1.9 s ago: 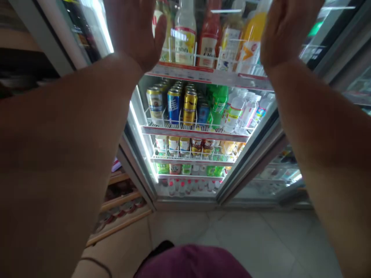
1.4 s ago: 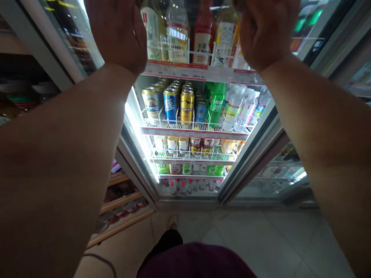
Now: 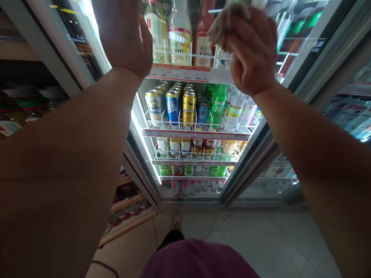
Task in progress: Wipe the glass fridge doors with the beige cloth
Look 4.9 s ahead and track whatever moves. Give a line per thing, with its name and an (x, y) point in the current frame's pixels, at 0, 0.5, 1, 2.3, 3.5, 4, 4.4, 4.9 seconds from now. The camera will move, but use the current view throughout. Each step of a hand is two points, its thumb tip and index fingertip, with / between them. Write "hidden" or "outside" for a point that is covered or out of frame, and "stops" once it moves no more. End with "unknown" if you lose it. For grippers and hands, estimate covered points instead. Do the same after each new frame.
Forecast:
beige cloth: (230, 22) (215, 44) (197, 68) (177, 63) (174, 68) (176, 84) (202, 86) (214, 95)
left hand: (137, 14)/outside (152, 50)/(143, 5) (158, 77)/(150, 36) (159, 79)/(149, 35) (156, 81)/(148, 36) (157, 79)/(147, 37) stops
right hand: (234, 55)/(225, 34) (223, 76)/(213, 56) (201, 74)/(194, 75) (184, 80)/(165, 70) (182, 85)/(163, 73) (184, 95)/(167, 89) (210, 96)/(197, 89) (220, 106)/(206, 100)

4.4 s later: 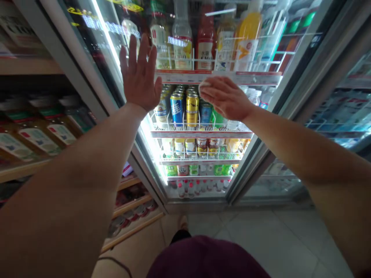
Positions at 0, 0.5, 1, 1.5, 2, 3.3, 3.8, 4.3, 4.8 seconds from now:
beige cloth: (205, 88) (216, 95) (242, 79) (279, 60) (259, 51) (192, 50) (182, 80) (199, 0) (181, 10)
right hand: (212, 97)/(200, 91) (222, 106)/(209, 100) (240, 95)/(231, 83) (267, 83)/(267, 61) (248, 77)/(246, 50) (194, 72)/(178, 49) (187, 99)/(170, 88) (194, 47)/(179, 10) (181, 48)/(160, 11)

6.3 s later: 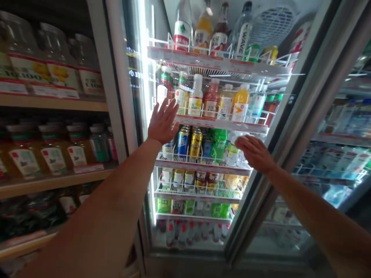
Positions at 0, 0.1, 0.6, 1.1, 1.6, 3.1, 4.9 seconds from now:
beige cloth: (238, 141) (258, 119) (237, 82) (209, 48) (169, 55) (250, 94) (276, 107)
right hand: (244, 149)/(234, 142) (255, 131)/(250, 118) (232, 94)/(227, 79) (204, 69)/(195, 52) (166, 71)/(154, 59) (244, 107)/(243, 93) (264, 119)/(276, 103)

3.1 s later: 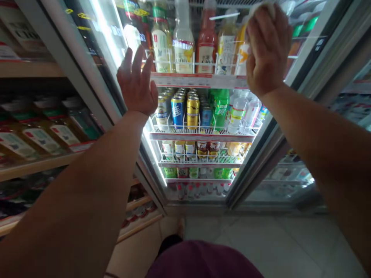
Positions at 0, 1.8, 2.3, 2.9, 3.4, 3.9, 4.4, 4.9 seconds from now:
beige cloth: (263, 15) (301, 43) (253, 44) (182, 46) (149, 42) (164, 52) (189, 75) (185, 108)
right hand: (250, 45)/(251, 17) (279, 68)/(302, 36) unknown

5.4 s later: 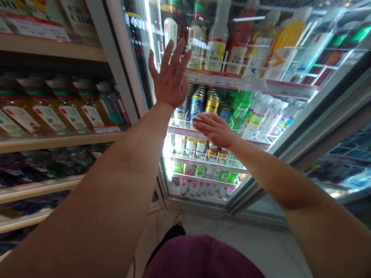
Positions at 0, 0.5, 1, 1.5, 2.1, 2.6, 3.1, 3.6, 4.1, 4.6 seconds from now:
beige cloth: (198, 120) (214, 120) (236, 120) (271, 117) (281, 127) (252, 113) (211, 129) (185, 141) (163, 136) (184, 129)
left hand: (188, 77)/(190, 51) (190, 78)/(191, 51) (191, 77)/(190, 50) (195, 78)/(190, 51) (192, 76)/(190, 52) (189, 89)/(187, 66) (210, 146)/(211, 130) (189, 147)/(188, 137) (177, 145)/(170, 135) (191, 141)/(190, 130)
right hand: (203, 129)/(192, 124) (220, 131)/(209, 122) (237, 133)/(228, 125) (263, 131)/(259, 120) (270, 141)/(272, 127) (246, 129)/(243, 115) (203, 143)/(208, 125) (249, 123)/(251, 107) (249, 125)/(250, 109) (249, 124)/(249, 109)

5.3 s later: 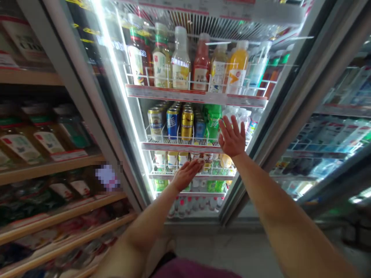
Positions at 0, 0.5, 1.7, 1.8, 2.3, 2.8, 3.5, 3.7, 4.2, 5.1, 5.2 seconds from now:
beige cloth: (197, 164) (213, 162) (217, 150) (211, 141) (180, 117) (152, 111) (143, 140) (134, 122) (126, 102) (190, 107) (180, 80)
left hand: (193, 168)/(203, 163) (208, 167)/(217, 164) (209, 160)/(218, 155) (206, 154)/(214, 147) (180, 135)/(186, 123) (158, 129)/(160, 115) (149, 148)/(147, 135) (143, 136)/(141, 121) (139, 118)/(134, 100) (184, 118)/(195, 106) (182, 104)/(189, 88)

